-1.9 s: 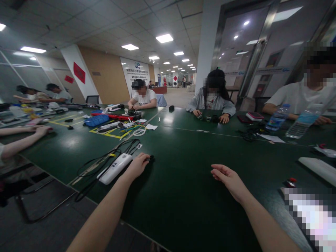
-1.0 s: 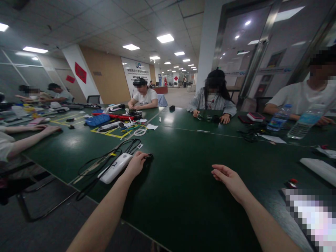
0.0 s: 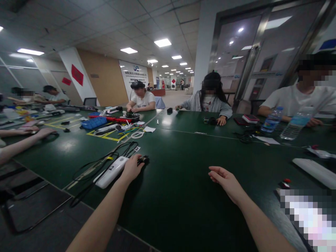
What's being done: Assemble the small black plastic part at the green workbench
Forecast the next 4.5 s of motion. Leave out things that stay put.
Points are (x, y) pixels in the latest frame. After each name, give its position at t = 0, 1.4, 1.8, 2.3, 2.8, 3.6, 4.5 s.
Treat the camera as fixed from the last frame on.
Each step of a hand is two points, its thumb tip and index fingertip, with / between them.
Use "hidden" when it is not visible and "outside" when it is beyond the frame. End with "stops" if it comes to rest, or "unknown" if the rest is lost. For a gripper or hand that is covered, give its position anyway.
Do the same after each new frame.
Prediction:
small black plastic part: (143, 160) (203, 176) (204, 177) (204, 178) (203, 175) stops
small silver metal piece: hidden (206, 177) (206, 178) hidden hidden (226, 164) (206, 172)
left hand: (143, 163)/(142, 156) (201, 181)/(204, 170) (201, 182)/(203, 170) (201, 182)/(205, 171) (201, 180)/(204, 171) (203, 180)/(204, 170) (204, 180)/(206, 175)
right hand: (212, 172)/(209, 168) (217, 167)/(213, 166) (215, 182)/(208, 173) (208, 184)/(205, 178) (209, 179)/(209, 174) (230, 164)/(226, 165) (209, 175)/(205, 170)

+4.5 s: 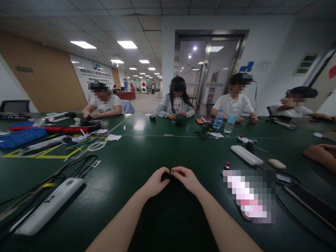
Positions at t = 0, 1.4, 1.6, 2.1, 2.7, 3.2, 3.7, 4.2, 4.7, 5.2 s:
small black plastic part: (168, 176) (169, 172) (169, 172) (172, 171) (170, 174) (105, 178) (108, 180) (105, 180) (102, 185) (100, 189)
left hand: (169, 180)/(172, 175) (138, 175)/(139, 173) (157, 170)/(159, 169) (170, 173)/(171, 173) (171, 175)/(172, 175) (104, 176)/(104, 176) (101, 178)/(102, 175) (105, 178)/(106, 176) (97, 178)/(96, 180) (95, 188)/(97, 186)
right hand: (174, 174)/(171, 170) (182, 166)/(178, 164) stops

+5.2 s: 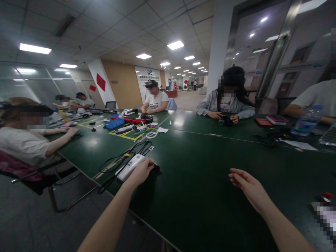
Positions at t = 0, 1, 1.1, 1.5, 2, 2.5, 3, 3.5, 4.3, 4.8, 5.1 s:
small black plastic part: (156, 169) (159, 164) stops

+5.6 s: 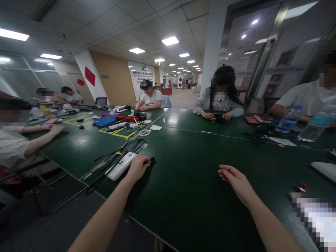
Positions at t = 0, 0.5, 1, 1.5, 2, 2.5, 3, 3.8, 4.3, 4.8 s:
small black plastic part: (152, 161) (153, 161) (151, 161) (152, 160) (150, 161) (149, 161) (184, 166) (208, 176) (206, 176) (203, 173)
small silver metal piece: hidden hidden (153, 160) (152, 159) (151, 159) (168, 162) (186, 166) (210, 176) (218, 171) (226, 167)
left hand: (149, 164)/(150, 160) (150, 163)/(152, 161) (148, 165)/(150, 157) (148, 163)/(151, 159) (149, 163)/(149, 158) (149, 162)/(146, 156) (185, 171)/(183, 160) (203, 181)/(206, 171) (204, 180)/(207, 171) (202, 178)/(204, 168)
right hand: (223, 170)/(220, 167) (223, 170)/(220, 167) (223, 170)/(219, 167) (223, 170)/(220, 167) (225, 170)/(220, 167) (224, 171)/(219, 167) (225, 171)/(221, 166) (217, 181)/(213, 174) (212, 184)/(208, 177) (227, 169)/(226, 165)

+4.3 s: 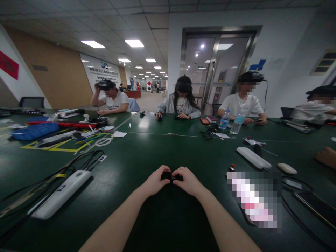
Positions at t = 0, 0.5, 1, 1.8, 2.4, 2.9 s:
small silver metal piece: (179, 169) (185, 164) (186, 164) (187, 162) (185, 162) (174, 170)
right hand: (174, 183)/(172, 177) (186, 166)/(186, 162) (188, 165)/(187, 161) (188, 164)/(187, 160) (186, 164)/(186, 162) (176, 172)/(175, 170)

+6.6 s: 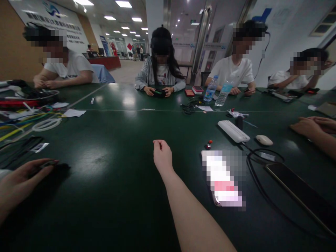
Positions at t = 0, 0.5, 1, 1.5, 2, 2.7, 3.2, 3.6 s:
small black plastic part: hidden hidden (121, 155) (128, 159) (65, 161) (61, 162) stops
small silver metal piece: hidden hidden hidden hidden hidden hidden (27, 158) (17, 152)
right hand: (157, 142)/(153, 142) (156, 142)/(153, 142) (156, 142)/(154, 142) (137, 156)/(139, 150) (143, 152)/(143, 151) (145, 151)/(147, 150) stops

